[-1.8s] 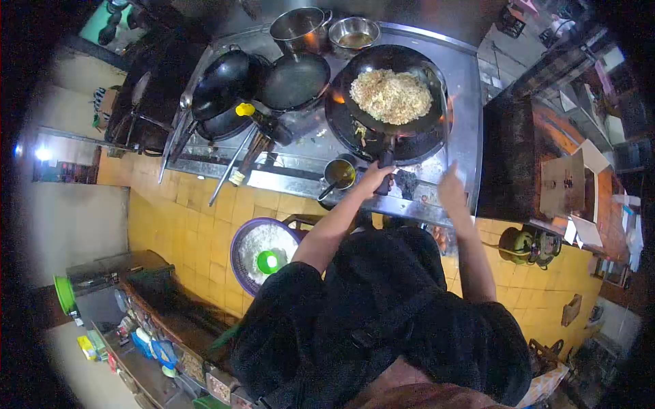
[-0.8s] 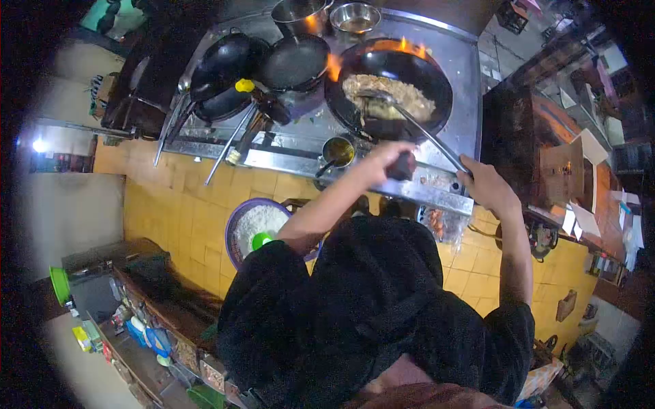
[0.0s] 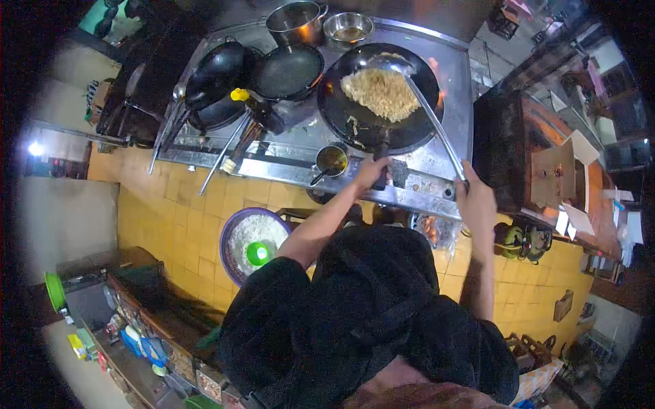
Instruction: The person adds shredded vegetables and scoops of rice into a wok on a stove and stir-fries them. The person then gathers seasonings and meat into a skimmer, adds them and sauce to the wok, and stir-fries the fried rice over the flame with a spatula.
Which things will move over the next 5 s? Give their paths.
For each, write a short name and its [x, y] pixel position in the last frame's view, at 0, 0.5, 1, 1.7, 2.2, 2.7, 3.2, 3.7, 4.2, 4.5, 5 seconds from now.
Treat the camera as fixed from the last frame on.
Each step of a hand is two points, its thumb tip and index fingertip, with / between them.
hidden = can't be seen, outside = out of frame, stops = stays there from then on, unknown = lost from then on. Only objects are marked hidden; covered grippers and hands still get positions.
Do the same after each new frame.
black wok with fried rice: [383, 87] [384, 82] [387, 79] [393, 105] [387, 100] [382, 82] [385, 79] [386, 79] [385, 95] [389, 100] [386, 84]
long-handled metal spatula: [428, 109] [430, 110] [407, 118] [415, 132] [411, 131] [424, 98] [422, 109] [402, 112] [409, 132] [415, 137] [428, 94]
left hand: [391, 158]/[391, 164] [382, 154]/[377, 159] [386, 150]/[386, 155] [414, 171]/[414, 183] [405, 162]/[406, 172] [393, 156]/[390, 159] [384, 157]/[380, 160] [389, 154]/[388, 156] [396, 156]/[395, 162] [406, 159]/[405, 171] [390, 153]/[390, 156]
right hand: [456, 181]/[463, 160] [423, 162]/[426, 158] [428, 165]/[430, 153] [453, 184]/[454, 172] [449, 186]/[449, 174] [452, 167]/[459, 151] [421, 162]/[424, 156] [423, 163]/[428, 156] [451, 180]/[455, 171] [450, 187]/[452, 174] [451, 163]/[457, 148]

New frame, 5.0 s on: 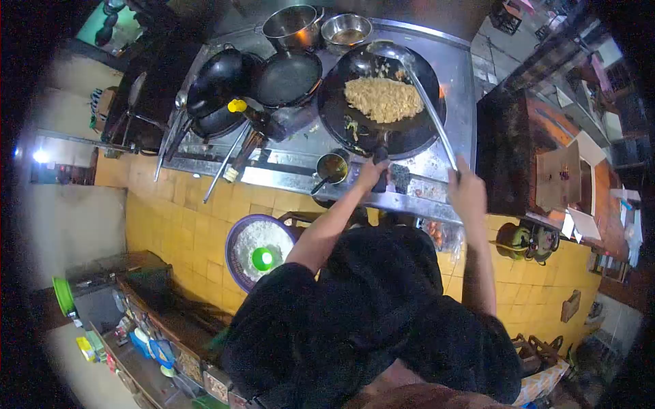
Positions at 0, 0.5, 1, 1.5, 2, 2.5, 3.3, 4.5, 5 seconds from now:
black wok with fried rice: [384, 90] [386, 85] [385, 85] [387, 101] [387, 110] [386, 86] [382, 86] [377, 104] [386, 86]
long-handled metal spatula: [426, 100] [425, 119] [404, 122] [410, 146] [424, 130] [409, 114] [399, 120] [432, 115] [442, 109]
left hand: [390, 161]/[389, 164] [383, 166]/[380, 168] [389, 163]/[390, 164] [397, 168]/[398, 175] [401, 191]/[401, 199] [389, 161]/[386, 162] [386, 159]/[391, 164] [394, 173]/[394, 180] [384, 164]/[381, 167]
right hand: [450, 173]/[456, 156] [425, 168]/[431, 164] [429, 172]/[431, 160] [454, 198]/[455, 182] [466, 183]/[464, 166] [433, 161]/[437, 144] [422, 170]/[427, 155] [466, 183]/[471, 159] [442, 164]/[449, 149]

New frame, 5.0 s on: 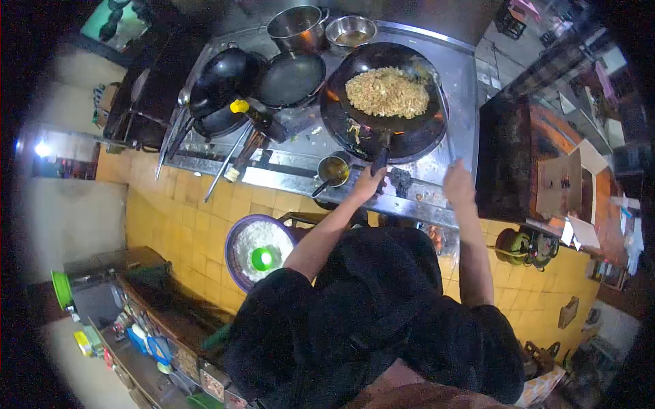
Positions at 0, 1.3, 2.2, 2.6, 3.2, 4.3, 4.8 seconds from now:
black wok with fried rice: [389, 90] [390, 121] [393, 89] [389, 86] [390, 121] [395, 90] [393, 89]
long-handled metal spatula: [444, 115] [415, 148] [430, 112] [418, 113] [422, 145] [414, 112] [411, 121]
left hand: [385, 169]/[382, 171] [416, 202]/[416, 211] [390, 164]/[388, 167] [385, 164]/[382, 167] [419, 170]/[419, 182] [391, 162]/[388, 167] [385, 168]/[386, 173]
right hand: [443, 169]/[450, 155] [456, 201]/[457, 183] [450, 166]/[455, 150] [447, 167]/[450, 155] [466, 193]/[466, 174] [436, 172]/[440, 152] [419, 167]/[423, 166]

